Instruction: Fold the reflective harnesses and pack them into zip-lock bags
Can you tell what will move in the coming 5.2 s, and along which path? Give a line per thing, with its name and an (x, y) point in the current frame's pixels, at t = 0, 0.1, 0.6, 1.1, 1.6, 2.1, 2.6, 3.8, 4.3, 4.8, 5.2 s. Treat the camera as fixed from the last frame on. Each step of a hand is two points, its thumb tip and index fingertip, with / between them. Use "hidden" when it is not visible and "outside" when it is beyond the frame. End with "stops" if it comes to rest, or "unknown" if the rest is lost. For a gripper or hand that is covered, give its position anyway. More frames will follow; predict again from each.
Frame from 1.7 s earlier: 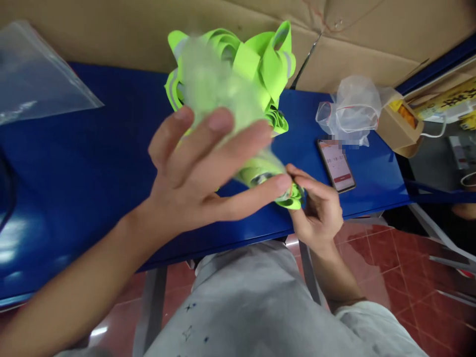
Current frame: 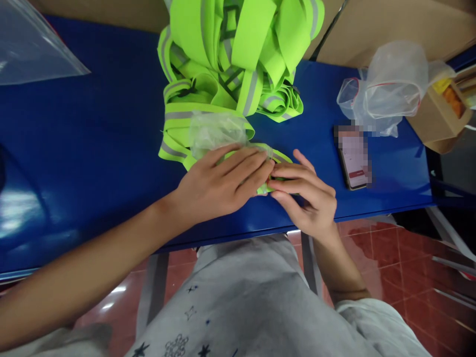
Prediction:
neon green reflective harness: (266, 159) (268, 159) (259, 170) (279, 182) (267, 190) (264, 205) (234, 165) (227, 231) (245, 210) (246, 192) (241, 192)
clear zip-lock bag: (222, 137) (220, 135) (218, 126) (192, 124) (210, 133) (208, 145) (217, 159) (254, 204) (248, 198) (248, 183) (242, 179)
left hand: (264, 186)/(277, 173) (266, 187)/(277, 169) (256, 175)/(271, 167) (252, 180)/(281, 167) (256, 172)/(283, 156) (264, 193)/(291, 175) (276, 218)/(289, 197) (261, 195)/(281, 131) (255, 172)/(269, 169) (240, 152)/(270, 146) (250, 160)/(261, 150)
right hand: (272, 195)/(269, 189) (275, 196)/(269, 180) (268, 199)/(256, 195) (341, 194)/(301, 139) (290, 183)/(292, 156) (277, 209)/(293, 162) (263, 194)/(273, 162) (296, 248)/(321, 155) (276, 184)/(299, 173) (283, 154)/(288, 159) (275, 161)/(273, 150)

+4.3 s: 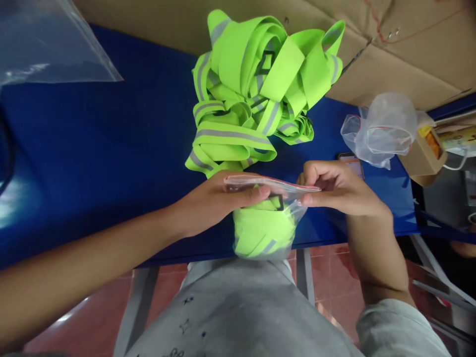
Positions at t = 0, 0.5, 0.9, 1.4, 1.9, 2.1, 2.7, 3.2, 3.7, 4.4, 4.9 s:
neon green reflective harness: (263, 228) (262, 209) (260, 209) (256, 213) (257, 210) (256, 211) (255, 222) (242, 236) (244, 234) (241, 240) (243, 231)
clear zip-lock bag: (266, 216) (264, 200) (260, 197) (257, 202) (259, 201) (258, 201) (264, 212) (258, 227) (259, 225) (259, 231) (256, 223)
left hand: (277, 194)/(287, 190) (263, 172)/(287, 169) (274, 182)/(279, 171) (266, 175)/(274, 174) (257, 164)/(270, 170) (257, 166)/(270, 170) (269, 186)/(278, 193) (275, 211)/(256, 222) (274, 209)/(272, 212) (272, 204)/(270, 216) (265, 194)/(262, 197)
right hand: (295, 206)/(313, 197) (297, 176)/(301, 182) (289, 182)/(289, 172) (288, 182)/(290, 180) (288, 179)/(295, 183) (286, 177)/(291, 182) (290, 188)/(289, 190) (267, 205)/(267, 195) (274, 195)/(269, 194) (269, 215)/(274, 202) (270, 213)/(273, 203)

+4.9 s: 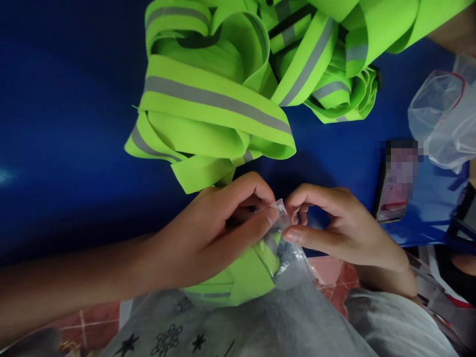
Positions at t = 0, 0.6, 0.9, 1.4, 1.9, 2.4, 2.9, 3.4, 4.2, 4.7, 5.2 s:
neon green reflective harness: (238, 276) (238, 281) (240, 278) (239, 274) (243, 277) (244, 275) (244, 281) (243, 282) (243, 249) (242, 264) (239, 263)
clear zip-lock bag: (259, 260) (259, 264) (259, 263) (256, 261) (254, 253) (254, 259) (254, 265) (253, 266) (254, 234) (252, 231) (249, 249)
left hand: (276, 216)/(272, 217) (276, 226)/(274, 226) (276, 220)/(274, 223) (273, 212)/(272, 224) (280, 224)/(275, 223) (276, 224)/(276, 229) (276, 225)/(278, 228) (273, 229)/(276, 229) (252, 197)/(263, 204) (280, 220)/(259, 214) (282, 217)/(271, 224)
right hand: (280, 238)/(286, 224) (273, 235)/(280, 229) (275, 238)/(278, 229) (275, 237)/(278, 231) (283, 252)/(293, 240) (283, 238)/(296, 240) (276, 244)/(307, 248) (273, 246)/(304, 247) (290, 247)/(320, 255) (284, 250)/(295, 241) (284, 235)/(290, 238)

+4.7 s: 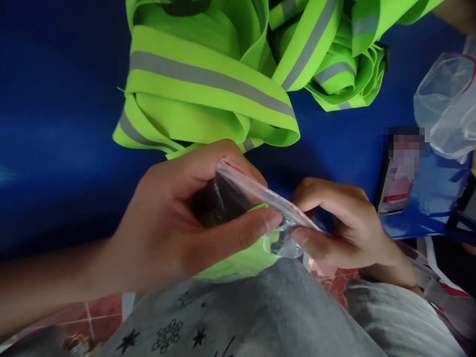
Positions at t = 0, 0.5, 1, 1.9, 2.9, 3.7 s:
neon green reflective harness: (242, 257) (238, 254) (244, 232) (244, 227) (245, 224) (245, 232)
clear zip-lock bag: (251, 223) (249, 243) (250, 216) (251, 212) (250, 209) (250, 217)
left hand: (282, 210)/(259, 205) (282, 208)/(272, 215) (261, 159)/(286, 187) (241, 144)/(268, 176) (237, 143)/(266, 170) (248, 154)/(275, 178)
right hand: (285, 242)/(296, 233) (285, 228)/(291, 230) (298, 221)/(323, 221) (301, 196)/(314, 199) (295, 196)/(309, 198) (291, 196)/(304, 198)

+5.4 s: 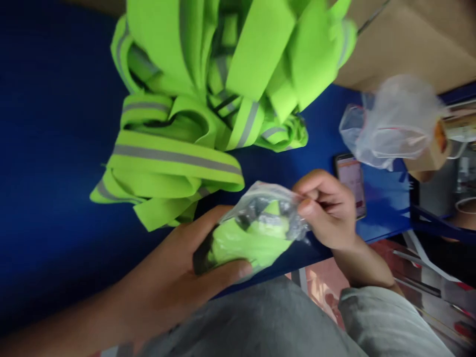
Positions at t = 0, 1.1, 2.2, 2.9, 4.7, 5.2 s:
neon green reflective harness: (167, 159) (167, 159) (191, 180) (194, 180) (213, 182) (215, 186)
right hand: (297, 205)/(294, 207) (280, 193)/(264, 193) (255, 224)/(260, 224) (246, 219)/(245, 176) (284, 200)/(278, 185) (276, 235)/(303, 182)

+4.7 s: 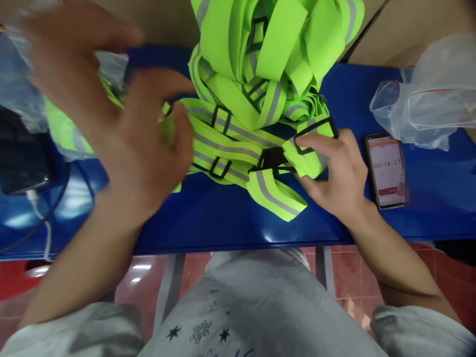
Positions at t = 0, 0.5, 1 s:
left hand: (197, 128)/(191, 96) (258, 174)/(253, 138) (263, 174)/(246, 127)
right hand: (300, 165)/(292, 142) (289, 184)/(313, 136) (282, 177)/(277, 148)

